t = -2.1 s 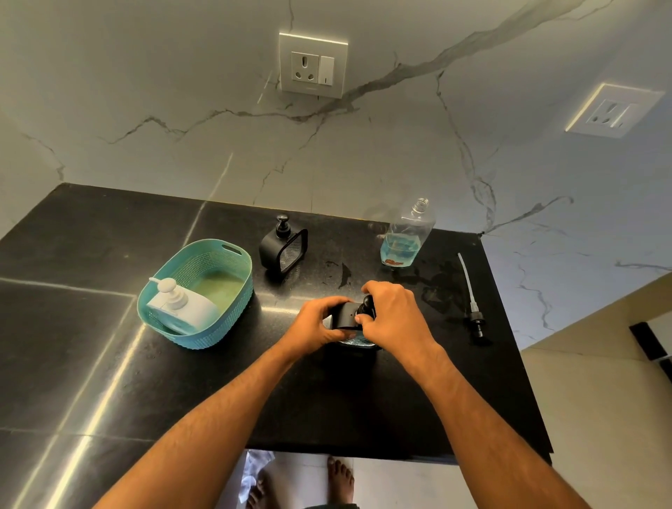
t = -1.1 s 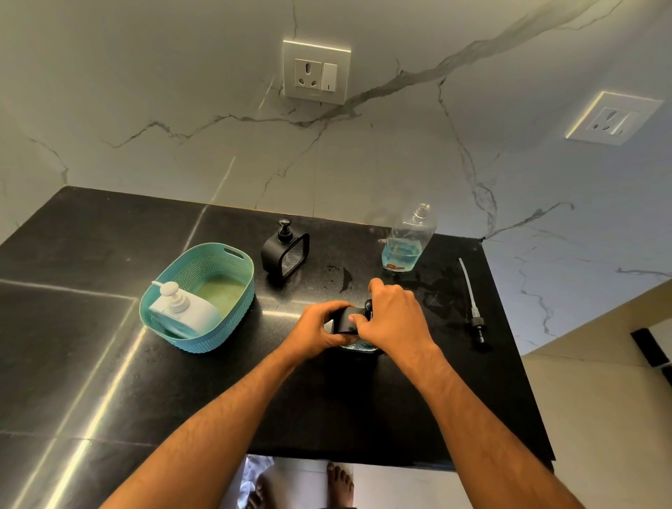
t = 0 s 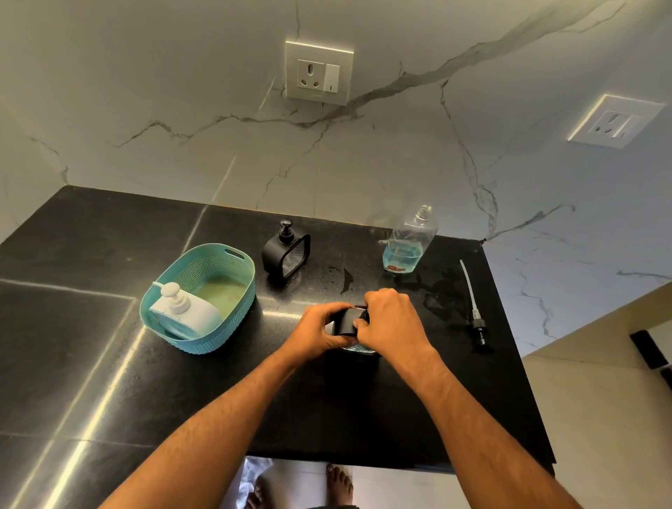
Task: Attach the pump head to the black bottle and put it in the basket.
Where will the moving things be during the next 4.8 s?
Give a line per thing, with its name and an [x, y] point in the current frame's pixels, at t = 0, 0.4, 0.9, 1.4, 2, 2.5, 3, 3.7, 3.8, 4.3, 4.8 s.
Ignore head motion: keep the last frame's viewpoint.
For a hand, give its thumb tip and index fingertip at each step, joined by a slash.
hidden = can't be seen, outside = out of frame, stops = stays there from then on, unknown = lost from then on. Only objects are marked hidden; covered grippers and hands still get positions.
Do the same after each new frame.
black soap bottle: [352, 331] [352, 331] [352, 330] [354, 330] [362, 332] [346, 315] [251, 257] [197, 272] [200, 278] [202, 287] [207, 288]
black pump head: [369, 309] [369, 309] [369, 310] [369, 311] [370, 314] [357, 297] [256, 225] [194, 245] [193, 252] [197, 270] [201, 274]
left hand: [358, 341]/[357, 309] [358, 341]/[357, 309] [360, 340]/[359, 308] [357, 341]/[355, 309] [353, 342]/[356, 309] [331, 318]/[334, 286] [227, 260]/[238, 220] [177, 271]/[194, 240] [177, 277]/[195, 250] [185, 288]/[201, 267] [184, 284]/[203, 267]
right hand: [354, 315]/[367, 307] [358, 310]/[373, 311] [357, 325]/[361, 309] [357, 323]/[372, 311] [379, 345]/[375, 307] [362, 332]/[356, 292] [266, 266]/[263, 236] [194, 279]/[204, 258] [195, 285]/[206, 265] [195, 303]/[208, 280] [204, 303]/[214, 276]

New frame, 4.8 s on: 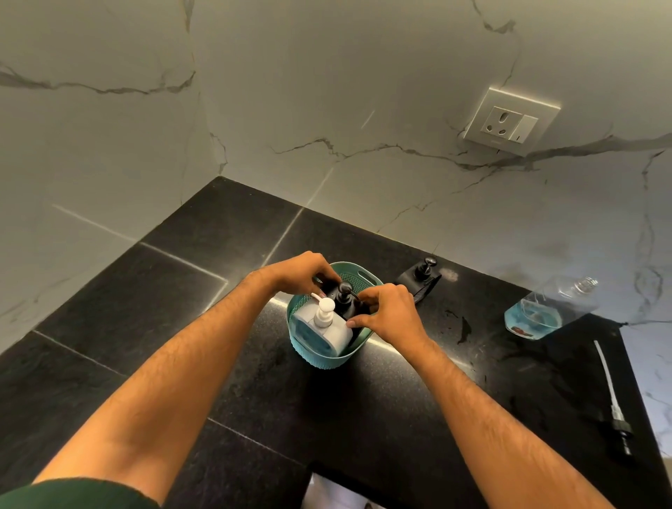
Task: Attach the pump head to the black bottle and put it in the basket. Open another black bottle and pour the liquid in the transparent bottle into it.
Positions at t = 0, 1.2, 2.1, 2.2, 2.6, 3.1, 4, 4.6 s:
black soap bottle: [418, 283] [418, 283] [427, 284] [426, 283] [430, 284] [459, 301] [478, 381] [470, 380]
black pump head: [427, 265] [427, 265] [420, 267] [419, 267] [425, 270] [456, 282] [481, 360] [494, 366]
left hand: [323, 297]/[340, 284] [387, 256]/[389, 234] [433, 302]/[409, 279] [429, 298]/[409, 279] [429, 292]/[418, 279] [448, 313]/[448, 289] [466, 393]/[468, 365] [462, 394]/[477, 376]
right hand: [345, 323]/[355, 298] [393, 301]/[404, 274] [439, 297]/[437, 256] [439, 295]/[431, 258] [440, 292]/[433, 264] [474, 309]/[472, 277] [492, 404]/[497, 374] [470, 375]/[491, 364]

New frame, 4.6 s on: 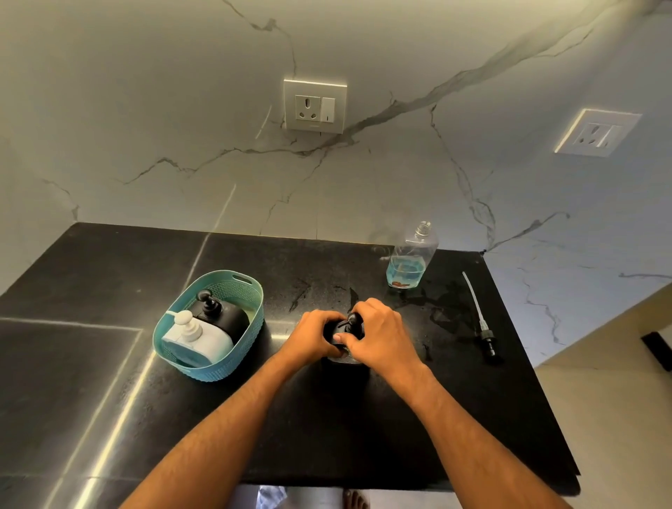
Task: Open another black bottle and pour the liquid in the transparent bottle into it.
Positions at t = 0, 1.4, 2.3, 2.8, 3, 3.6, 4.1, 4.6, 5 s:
black soap bottle: [343, 341] [340, 343] [353, 344] [346, 327] [342, 330] [341, 334] [342, 327] [349, 281] [353, 257]
black pump head: [355, 321] hidden [369, 304] [406, 304] [404, 337] [407, 349] [405, 348] [403, 363] [403, 363]
left hand: [342, 356]/[349, 335] [343, 355]/[347, 329] [339, 352]/[346, 324] [351, 342]/[336, 324] [354, 342]/[333, 332] [353, 352]/[335, 330] [356, 344]/[342, 325] [363, 295]/[347, 277] [366, 270]/[350, 252]
right hand: [337, 336]/[353, 321] [341, 342]/[337, 298] [367, 315]/[365, 300] [398, 307]/[405, 301] [402, 344]/[407, 341] [397, 365]/[410, 354] [398, 349]/[416, 336] [414, 290]/[438, 266] [409, 273]/[425, 242]

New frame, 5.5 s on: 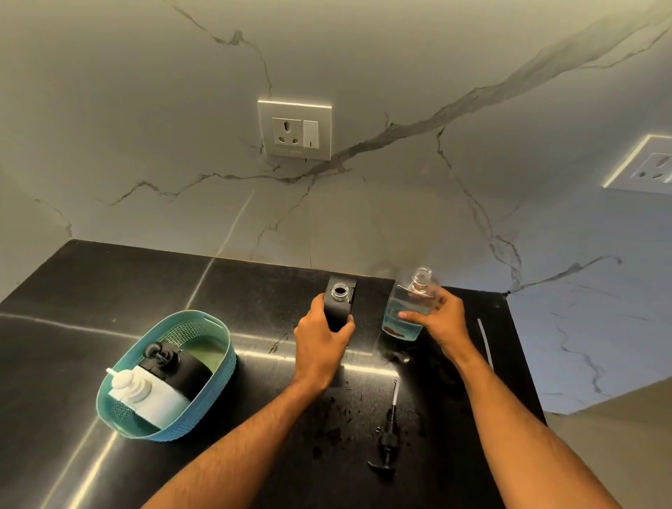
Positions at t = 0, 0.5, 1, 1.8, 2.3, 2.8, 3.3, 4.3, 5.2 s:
black soap bottle: [339, 302] [333, 300] [317, 301] [298, 321] [293, 329] [294, 336] [297, 341] [296, 340] [298, 333]
transparent bottle with blue liquid: [410, 307] [409, 299] [392, 292] [364, 326] [359, 335] [360, 343] [364, 348] [360, 346] [361, 336]
left hand: [351, 319]/[335, 296] [348, 316]/[328, 292] [335, 321]/[315, 296] [315, 345]/[298, 319] [310, 355]/[291, 327] [312, 362]/[291, 331] [315, 367]/[294, 338] [314, 366]/[292, 335] [317, 358]/[295, 327]
right hand: [403, 318]/[416, 292] [394, 305]/[417, 288] [390, 297]/[411, 275] [382, 321]/[380, 290] [376, 328]/[374, 297] [375, 334]/[375, 302] [377, 342]/[378, 308] [377, 342]/[376, 306] [378, 334]/[375, 300]

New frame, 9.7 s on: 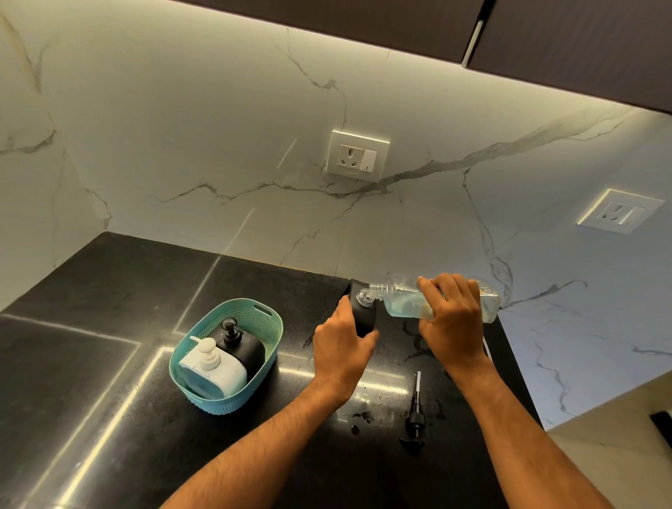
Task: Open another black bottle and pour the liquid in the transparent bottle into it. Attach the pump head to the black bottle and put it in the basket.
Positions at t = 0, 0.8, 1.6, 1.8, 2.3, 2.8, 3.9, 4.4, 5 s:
black soap bottle: [363, 309] [365, 309] [374, 301] [384, 309] [378, 327] [380, 337] stops
transparent bottle with blue liquid: [434, 299] [433, 304] [430, 297] [438, 304] [451, 307] [445, 311] [438, 311] stops
left hand: [377, 328]/[359, 305] [379, 328]/[363, 306] [382, 317]/[370, 292] [387, 324]/[376, 296] [367, 337]/[369, 314] [366, 341]/[371, 320] [368, 348]/[373, 324] [371, 347]/[369, 317] [374, 349]/[363, 312]
right hand: [428, 310]/[427, 284] [430, 315]/[428, 289] [417, 316]/[436, 289] [419, 314]/[445, 285] [440, 315]/[457, 292] [437, 322]/[449, 298] [433, 325]/[441, 300] [434, 324]/[447, 298] [434, 361]/[452, 339]

